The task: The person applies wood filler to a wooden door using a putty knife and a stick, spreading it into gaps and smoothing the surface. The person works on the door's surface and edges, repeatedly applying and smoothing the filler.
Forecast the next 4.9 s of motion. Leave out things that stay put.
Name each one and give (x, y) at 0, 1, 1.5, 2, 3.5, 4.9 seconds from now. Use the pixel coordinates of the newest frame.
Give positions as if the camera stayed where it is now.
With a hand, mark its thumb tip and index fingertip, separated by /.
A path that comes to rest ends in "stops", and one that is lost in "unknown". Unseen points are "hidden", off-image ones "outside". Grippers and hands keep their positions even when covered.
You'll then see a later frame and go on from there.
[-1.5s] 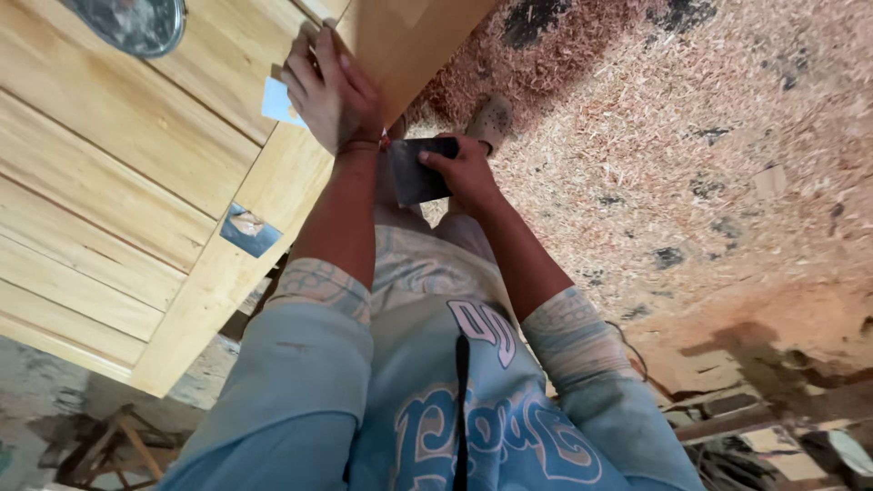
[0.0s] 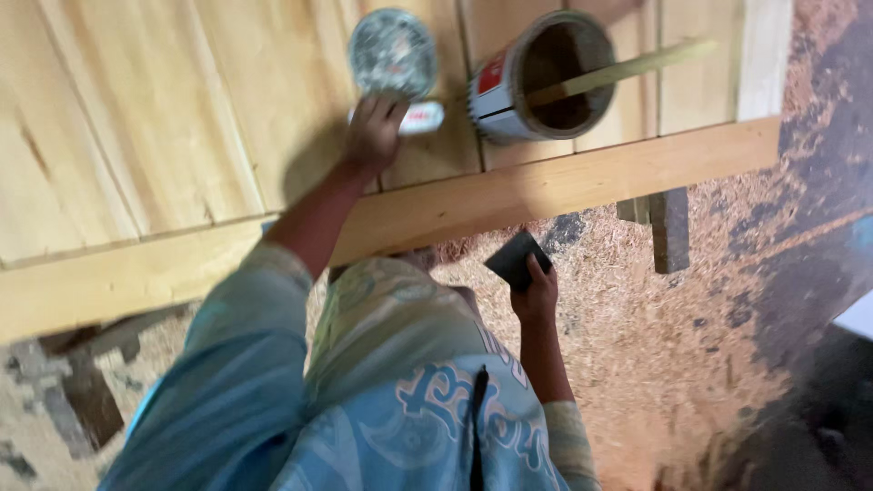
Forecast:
white hardener tube: (406, 117) (396, 68) stops
metal scraper plate with filler: (269, 226) (269, 226) (301, 235) (293, 271) (257, 455) (279, 449)
dark putty knife blade: (517, 259) (451, 206) (453, 212) (481, 226) outside outside
left hand: (393, 123)/(407, 99) (294, 262)/(262, 212) (293, 258)/(264, 217) (287, 284)/(265, 271) (218, 465)/(235, 444) (240, 459)/(259, 439)
right hand: (532, 258)/(529, 245) (459, 200)/(461, 178) (445, 184)/(440, 170) (464, 209)/(459, 197) outside outside

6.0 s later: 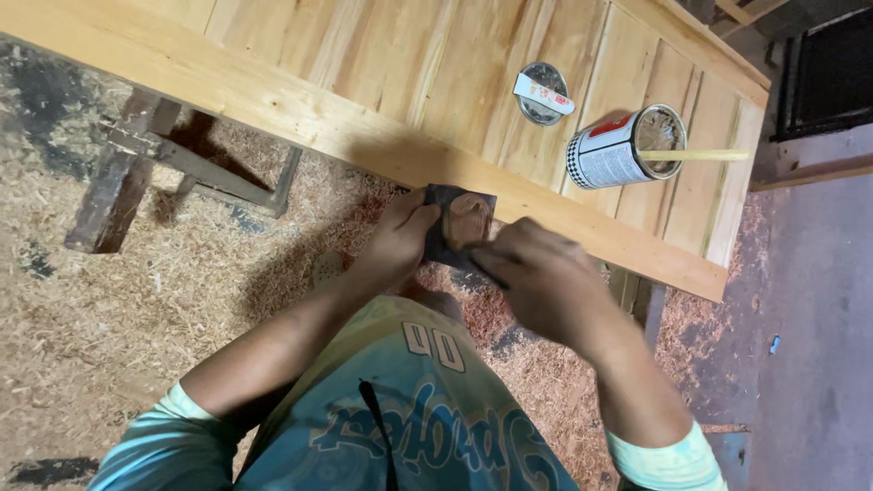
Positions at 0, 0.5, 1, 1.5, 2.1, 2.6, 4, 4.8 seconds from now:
metal scraper plate with filler: (460, 226) (462, 233) (464, 229) (472, 224) (486, 228) (493, 233) (497, 235) (503, 239)
dark putty knife blade: (484, 263) (482, 240) (506, 236) (488, 264) (507, 269) (501, 250) (530, 236) (544, 235)
left hand: (437, 210)/(453, 212) (435, 213)/(453, 210) (437, 213)/(451, 217) (447, 203)/(460, 214) (467, 202)/(478, 215) (474, 209)/(475, 228) (473, 204)/(481, 215) (481, 210)/(485, 221)
right hand: (512, 255)/(480, 235) (513, 257)/(490, 239) (510, 255)/(490, 237) (520, 260)/(489, 238) (531, 263)/(508, 249) (540, 271)/(510, 243) (542, 255)/(536, 243) (545, 259)/(527, 244)

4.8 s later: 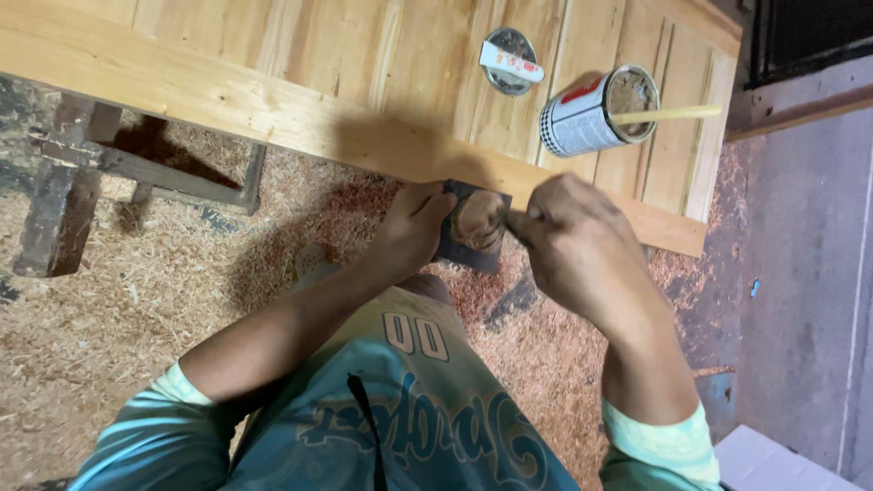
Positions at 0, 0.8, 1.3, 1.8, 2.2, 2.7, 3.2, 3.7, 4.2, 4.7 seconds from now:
metal scraper plate with filler: (473, 225) (456, 213) (437, 173) (430, 146) (432, 159) (367, 137) (302, 134) (251, 132) (122, 73) (221, 118)
dark putty knife blade: (510, 221) (494, 246) (530, 167) (520, 168) (522, 158) (523, 121) (429, 104) (282, 155) outside outside
left hand: (447, 198)/(453, 208) (427, 184)/(439, 192) (389, 151)/(409, 146) (385, 143)/(410, 129) (389, 162)/(409, 155) (331, 155)/(344, 126) (248, 127)/(272, 106) (198, 107)/(219, 106) (55, 67)/(85, 49) (180, 128)/(194, 110)
right hand: (513, 246)/(494, 232) (505, 241)/(485, 230) (529, 178)/(530, 154) (512, 181)/(516, 156) (532, 181)/(514, 165) (542, 133)/(525, 122) (432, 98)/(407, 93) (339, 157)/(268, 163) outside outside

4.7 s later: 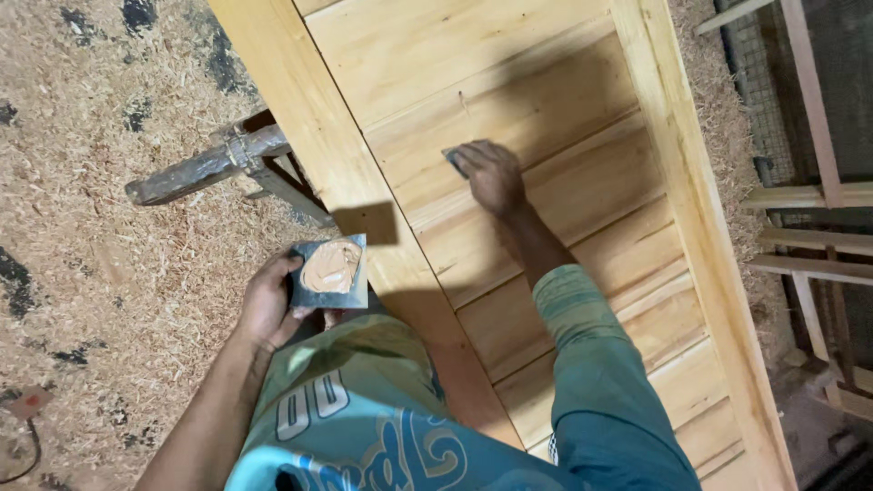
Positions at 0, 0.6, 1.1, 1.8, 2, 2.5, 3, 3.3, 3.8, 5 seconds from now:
metal scraper plate with filler: (330, 273) (354, 264) (354, 256) (333, 254) (352, 252) (356, 265) (324, 274) (330, 261) (320, 267) (328, 244)
dark putty knife blade: (457, 161) (438, 180) (488, 165) (410, 218) (435, 252) (476, 192) (461, 199) (476, 149) (470, 116) (409, 239)
left hand: (296, 260)/(322, 250) (322, 252)/(343, 242) (319, 244)/(340, 235) (300, 240)/(324, 232) (321, 233)/(345, 230) (326, 245)/(350, 243) (285, 256)/(313, 247) (294, 250)/(319, 240) (282, 253)/(305, 245) (291, 229)/(312, 231)
right hand: (467, 169)/(454, 158) (447, 184)/(443, 183) (495, 177)/(487, 170) (415, 235)/(412, 221) (437, 266)/(435, 257) (482, 197)/(473, 186) (466, 199)/(458, 189) (465, 160)/(466, 157) (465, 126)/(457, 110) (410, 245)/(404, 230)

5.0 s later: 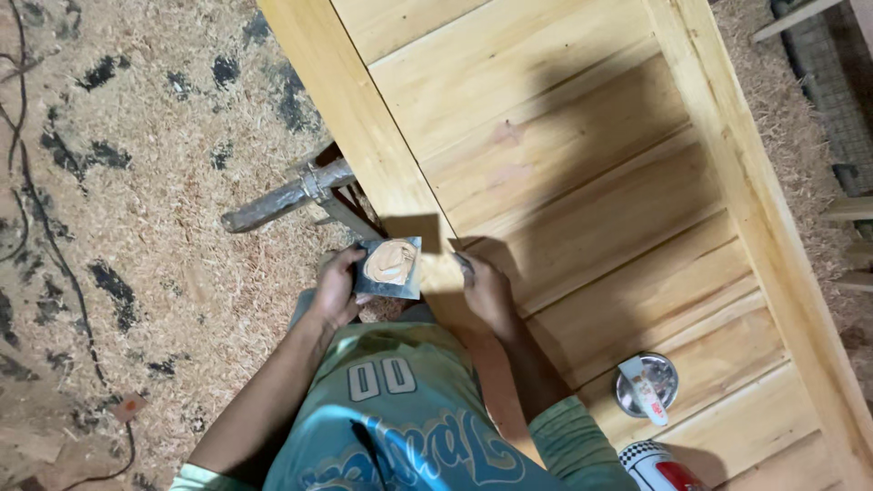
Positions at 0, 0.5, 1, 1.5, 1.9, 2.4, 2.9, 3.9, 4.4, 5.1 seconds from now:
metal scraper plate with filler: (389, 267) (292, 236) (267, 241) (275, 259) (298, 261) (280, 210) (285, 190) (273, 187) (305, 212) (359, 292)
dark putty knife blade: (462, 262) (407, 251) (389, 352) (404, 312) (396, 252) (370, 205) (385, 223) (367, 212) (410, 303) (499, 355)
left hand: (358, 255)/(375, 256) (261, 219)/(287, 217) (252, 210)/(256, 217) (259, 234)/(280, 244) (274, 232)/(293, 240) (259, 183)/(273, 197) (268, 157)/(278, 167) (257, 154)/(267, 162) (296, 179)/(304, 188) (358, 260)/(374, 273)
right hand: (464, 268)/(458, 254) (406, 254)/(406, 238) (385, 351)/(398, 339) (401, 318)/(409, 301) (384, 255)/(394, 234) (360, 229)/(373, 207) (377, 241)/(393, 225) (343, 228)/(360, 210) (394, 316)/(415, 284) (485, 364)/(501, 349)

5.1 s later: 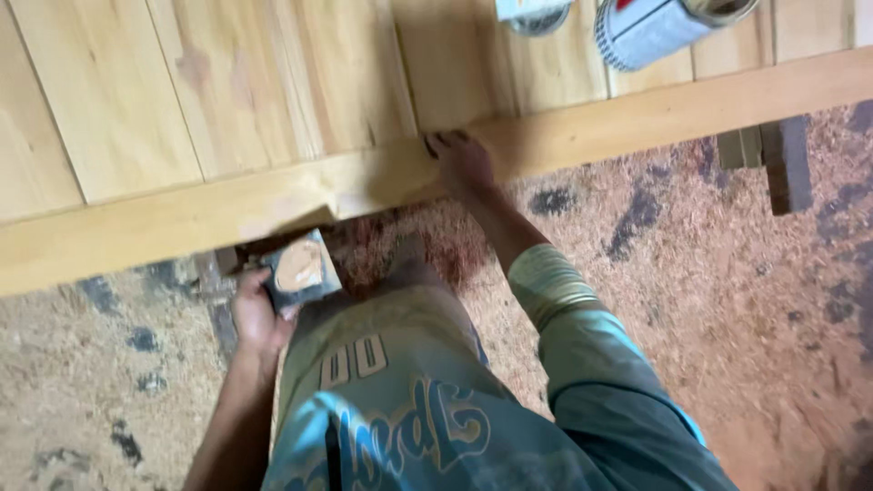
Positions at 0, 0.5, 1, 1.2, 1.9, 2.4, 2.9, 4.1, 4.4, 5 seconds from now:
metal scraper plate with filler: (301, 269) (312, 262) (326, 260) (343, 245) (436, 229) (490, 264) (657, 282) outside outside outside
dark putty knife blade: (434, 143) (451, 145) (455, 147) (394, 154) (550, 295) (599, 349) (716, 353) outside outside outside
left hand: (261, 260)/(286, 249) (276, 266)/(292, 256) (293, 256)/(310, 249) (313, 242)/(329, 238) (415, 204)/(429, 208) (481, 235)/(484, 245) (656, 259)/(664, 262) (864, 165)/(866, 161) outside outside
right hand: (438, 161)/(429, 139) (445, 166)/(435, 141) (427, 154)/(430, 148) (413, 153)/(411, 152) (549, 299)/(540, 279) (597, 355)/(607, 342) (718, 356)/(724, 339) outside outside outside

